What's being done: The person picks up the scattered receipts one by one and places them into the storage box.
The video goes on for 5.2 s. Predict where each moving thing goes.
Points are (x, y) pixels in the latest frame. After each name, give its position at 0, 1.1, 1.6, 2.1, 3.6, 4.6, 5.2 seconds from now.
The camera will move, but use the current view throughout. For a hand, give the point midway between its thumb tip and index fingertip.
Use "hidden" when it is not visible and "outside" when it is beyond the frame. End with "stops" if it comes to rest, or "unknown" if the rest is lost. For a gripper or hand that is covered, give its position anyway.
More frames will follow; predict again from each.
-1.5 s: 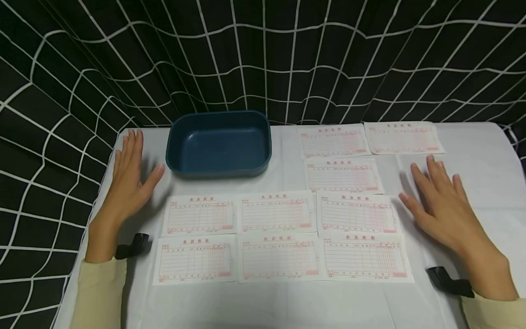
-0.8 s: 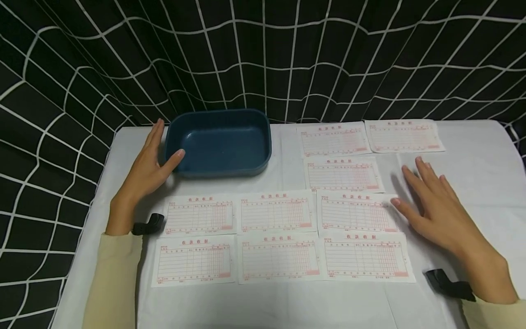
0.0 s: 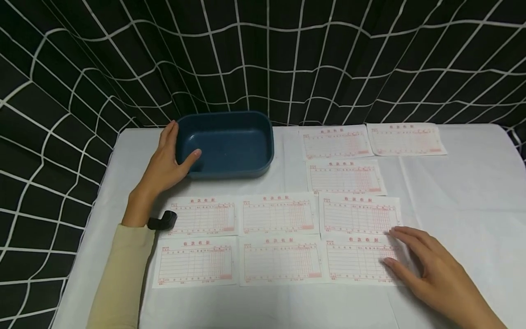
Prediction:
white receipt with red print: (367, 260) (367, 260) (366, 261) (368, 261) (352, 196) (263, 140) (234, 141)
right hand: (386, 240) (385, 246) (387, 244) (396, 245) (389, 188) (303, 137) (270, 133)

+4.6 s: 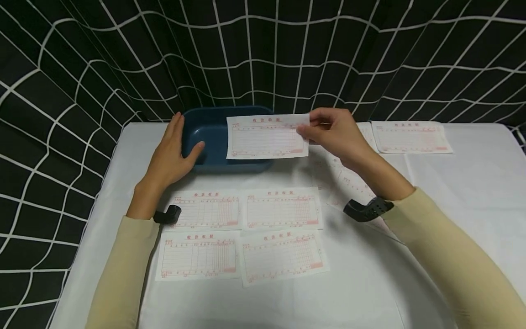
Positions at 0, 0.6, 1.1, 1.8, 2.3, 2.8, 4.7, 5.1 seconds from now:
white receipt with red print: (268, 136) (238, 137) (222, 151) stops
white receipt with red print: (353, 190) (353, 190) (353, 190) (353, 190) (353, 190) (353, 190) (355, 203) (354, 203)
right hand: (308, 133) (275, 129) (279, 115) (342, 159) (375, 187) (389, 204) (396, 210) (397, 209)

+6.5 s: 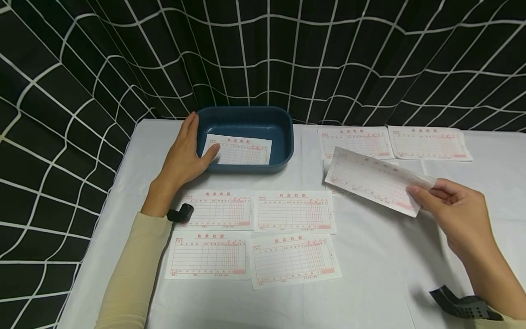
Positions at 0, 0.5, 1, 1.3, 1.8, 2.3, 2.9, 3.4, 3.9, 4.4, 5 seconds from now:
white receipt with red print: (377, 181) (340, 153) (293, 141) (272, 137) (258, 142) (255, 147) (251, 148) stops
right hand: (409, 189) (378, 163) (331, 142) (311, 136) (291, 137) (299, 125) (317, 166) (329, 194) (325, 204) stops

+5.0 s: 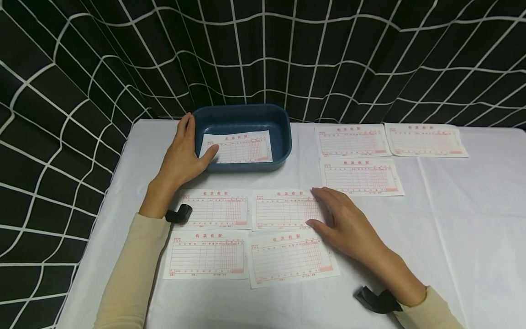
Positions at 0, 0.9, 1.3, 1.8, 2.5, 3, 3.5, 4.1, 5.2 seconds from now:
white receipt with red print: (292, 211) (299, 201) (300, 197) (299, 181) (271, 140) (252, 140) (243, 147) stops
right hand: (318, 202) (327, 193) (331, 191) (333, 176) (310, 136) (287, 131) (294, 122) (307, 157) (318, 228)

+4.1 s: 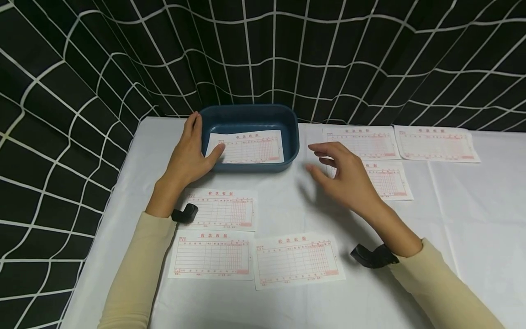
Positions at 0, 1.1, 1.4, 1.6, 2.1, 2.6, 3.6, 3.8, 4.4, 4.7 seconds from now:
white receipt with red print: (298, 261) (298, 261) (298, 261) (298, 261) (298, 261) (296, 264) (305, 252) (305, 252) (304, 202) (304, 171)
right hand: (315, 159) (325, 231) (321, 239) (321, 240) (322, 241) (324, 242) (341, 237) (342, 232) (344, 196) (344, 170)

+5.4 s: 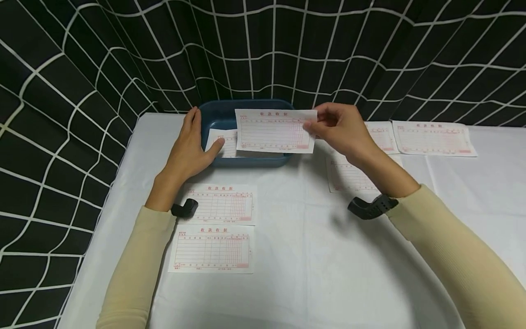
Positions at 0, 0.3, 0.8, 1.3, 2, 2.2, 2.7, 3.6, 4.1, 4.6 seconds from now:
white receipt with red print: (275, 131) (263, 132) (261, 139) (248, 143) stops
right hand: (314, 128) (301, 126) (294, 122) (305, 123) (282, 160) (271, 171) (257, 189) (256, 194) stops

